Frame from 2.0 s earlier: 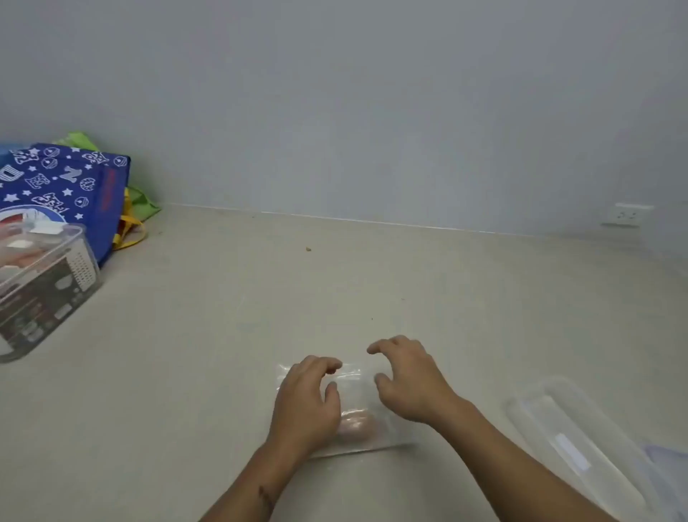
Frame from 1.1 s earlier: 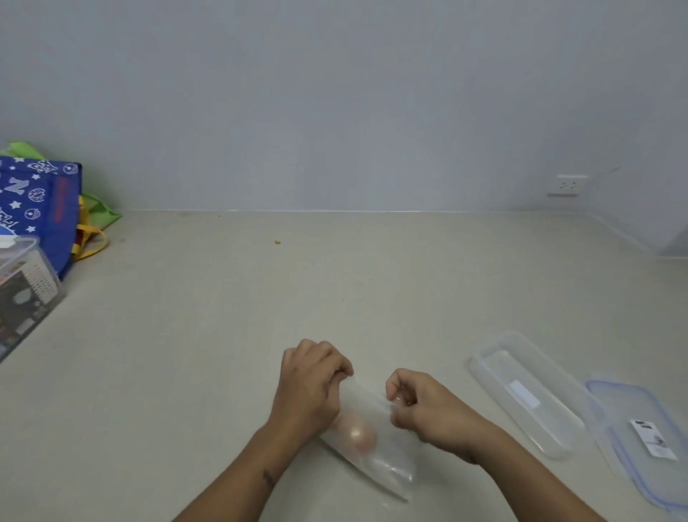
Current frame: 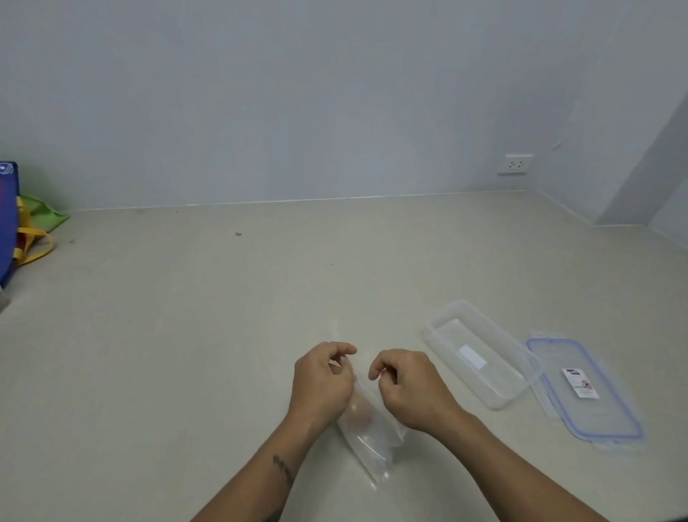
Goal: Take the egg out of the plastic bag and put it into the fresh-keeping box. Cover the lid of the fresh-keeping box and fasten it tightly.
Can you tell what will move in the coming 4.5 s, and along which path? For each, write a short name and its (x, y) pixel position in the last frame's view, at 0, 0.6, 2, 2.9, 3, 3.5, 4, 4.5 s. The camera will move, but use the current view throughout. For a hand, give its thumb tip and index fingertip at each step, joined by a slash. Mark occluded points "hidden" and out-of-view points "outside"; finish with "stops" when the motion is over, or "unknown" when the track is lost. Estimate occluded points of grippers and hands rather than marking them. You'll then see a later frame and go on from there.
clear plastic zip bag: (368, 425) (400, 390) (398, 389) (281, 362) (247, 369) (228, 381) stops
small yellow onion: (359, 411) (398, 345) (462, 335) stops
small yellow onion: hidden (402, 373) (411, 374) (488, 349) (484, 357) (484, 363) stops
blue-rimmed clear lid: (583, 387) (583, 387) (583, 387) (583, 387) (583, 387) (583, 387) (583, 387) (603, 391)
left hand: (343, 358)/(356, 351) (365, 343)/(374, 340) (374, 333)/(388, 327) (247, 350)/(255, 340) (208, 373)/(212, 362) (248, 329)/(268, 315) (514, 348)/(523, 342) (602, 423)/(570, 386)
right hand: (392, 375)/(374, 380) (416, 337)/(391, 330) (423, 318)/(405, 314) (495, 345)/(488, 337) (491, 352)/(488, 349) (497, 355)/(495, 331) (601, 387)/(596, 358) (654, 414)/(630, 385)

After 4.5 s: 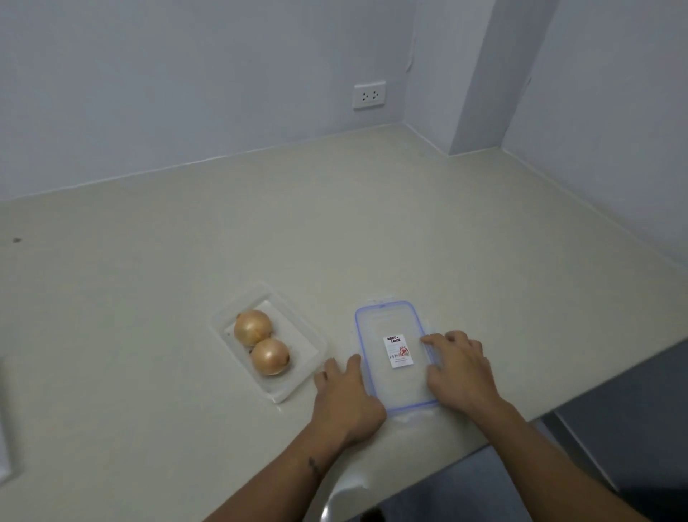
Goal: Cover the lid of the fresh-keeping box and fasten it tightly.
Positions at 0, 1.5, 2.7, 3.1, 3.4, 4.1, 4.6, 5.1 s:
small yellow onion: (253, 328) (167, 369) (125, 387) (127, 388) (126, 388) (118, 391) (126, 388) (128, 385)
small yellow onion: (270, 356) (166, 412) (129, 434) (136, 431) (136, 431) (127, 433) (130, 433) (133, 431)
clear plastic food box: (269, 343) (158, 410) (144, 423) (145, 421) (144, 421) (138, 423) (143, 422) (146, 420)
blue-rimmed clear lid: (397, 354) (127, 408) (108, 421) (109, 419) (108, 421) (101, 423) (106, 421) (111, 417)
left hand: (370, 399)/(359, 359) (72, 426)/(78, 390) (50, 444)/(53, 406) (51, 440)/(54, 403) (51, 441)/(51, 407) (46, 446)/(45, 410) (51, 435)/(64, 416) (66, 427)/(71, 391)
right hand: (435, 370)/(425, 340) (160, 410)/(172, 369) (147, 416)/(157, 373) (150, 414)/(160, 372) (151, 414)/(161, 374) (141, 418)/(147, 384) (142, 421)/(156, 382) (148, 419)/(143, 405)

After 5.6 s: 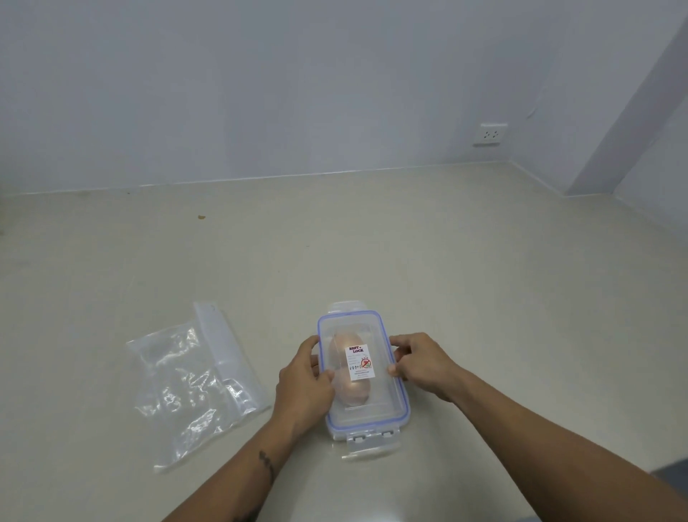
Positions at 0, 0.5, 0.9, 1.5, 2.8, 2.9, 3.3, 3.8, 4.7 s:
small yellow onion: (346, 348) (347, 344) (348, 342) (349, 339) (390, 349) (399, 356) (404, 378) (399, 358) (392, 394)
small yellow onion: (351, 386) (352, 384) (353, 380) (354, 379) (367, 379) (364, 378) (351, 389) (366, 387) (342, 412)
clear plastic food box: (361, 380) (361, 377) (361, 376) (361, 374) (374, 373) (375, 375) (377, 374) (378, 374) (388, 393)
blue-rimmed clear lid: (360, 367) (360, 365) (360, 363) (361, 363) (373, 362) (376, 364) (375, 364) (376, 364) (388, 379)
left hand: (329, 371)/(326, 334) (328, 367)/(320, 343) (345, 376)/(336, 358) (345, 373)/(323, 338) (335, 350)/(334, 333) (326, 348)/(325, 331) (335, 380)/(313, 353) (342, 389)/(322, 348) (325, 421)/(316, 385)
right hand: (396, 372)/(378, 347) (398, 389)/(392, 374) (397, 388)/(390, 365) (386, 351)/(382, 335) (388, 376)/(413, 342) (392, 381)/(422, 343) (407, 376)/(418, 367) (417, 375)/(412, 366) (448, 426)/(454, 381)

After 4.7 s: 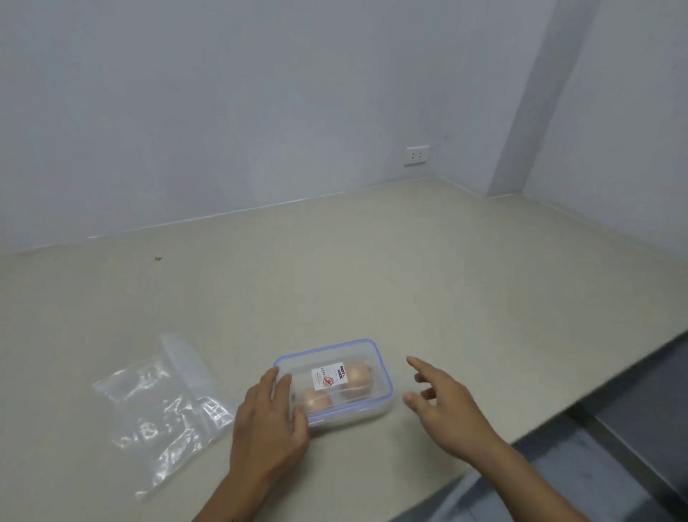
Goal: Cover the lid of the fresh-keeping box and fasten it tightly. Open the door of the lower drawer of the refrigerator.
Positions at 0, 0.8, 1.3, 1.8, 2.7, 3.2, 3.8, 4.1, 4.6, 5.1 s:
left hand: (300, 410)/(289, 385) outside outside outside unknown

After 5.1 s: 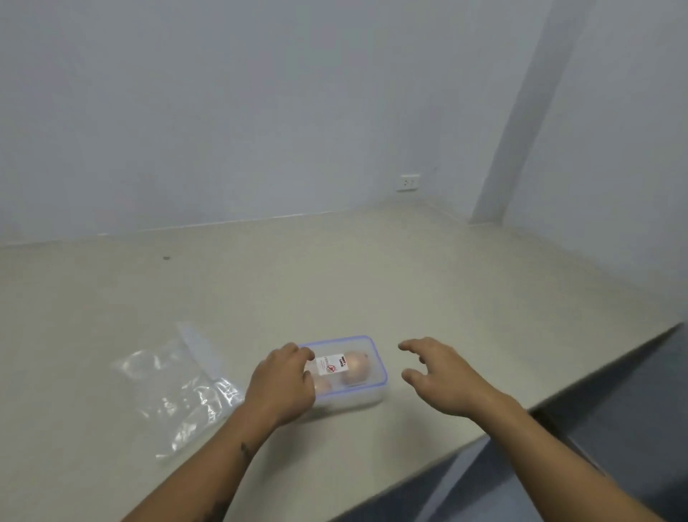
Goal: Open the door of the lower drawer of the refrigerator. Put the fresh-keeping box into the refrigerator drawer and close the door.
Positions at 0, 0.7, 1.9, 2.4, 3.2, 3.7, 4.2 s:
small yellow onion: (356, 366) (357, 365) outside outside hidden hidden hidden
small yellow onion: (320, 384) (326, 383) outside outside hidden hidden hidden
clear plastic food box: (339, 379) (335, 381) outside outside outside outside outside
blue-rimmed clear lid: (334, 365) (335, 368) outside outside outside outside outside
left hand: (305, 371)/(313, 353) (319, 379)/(295, 354) outside outside outside outside outside
right hand: (405, 371)/(401, 344) (377, 378)/(372, 354) outside outside outside outside unknown

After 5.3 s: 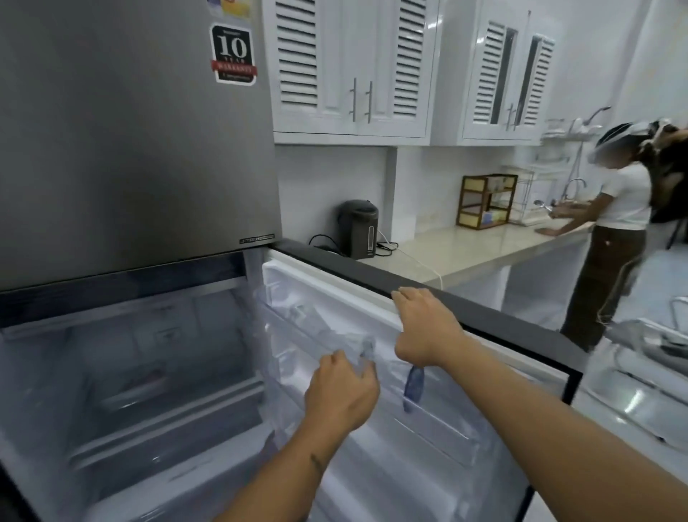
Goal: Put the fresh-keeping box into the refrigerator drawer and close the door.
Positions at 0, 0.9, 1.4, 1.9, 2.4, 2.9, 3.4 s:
steel lower refrigerator door: (403, 409) (288, 437) (66, 492) (31, 432) (62, 358) (75, 336) outside
left hand: (369, 356)/(348, 360) (193, 424)/(209, 404) outside outside outside outside unknown
right hand: (401, 342)/(398, 298) (260, 422)/(239, 383) outside outside outside (4, 381)/outside outside

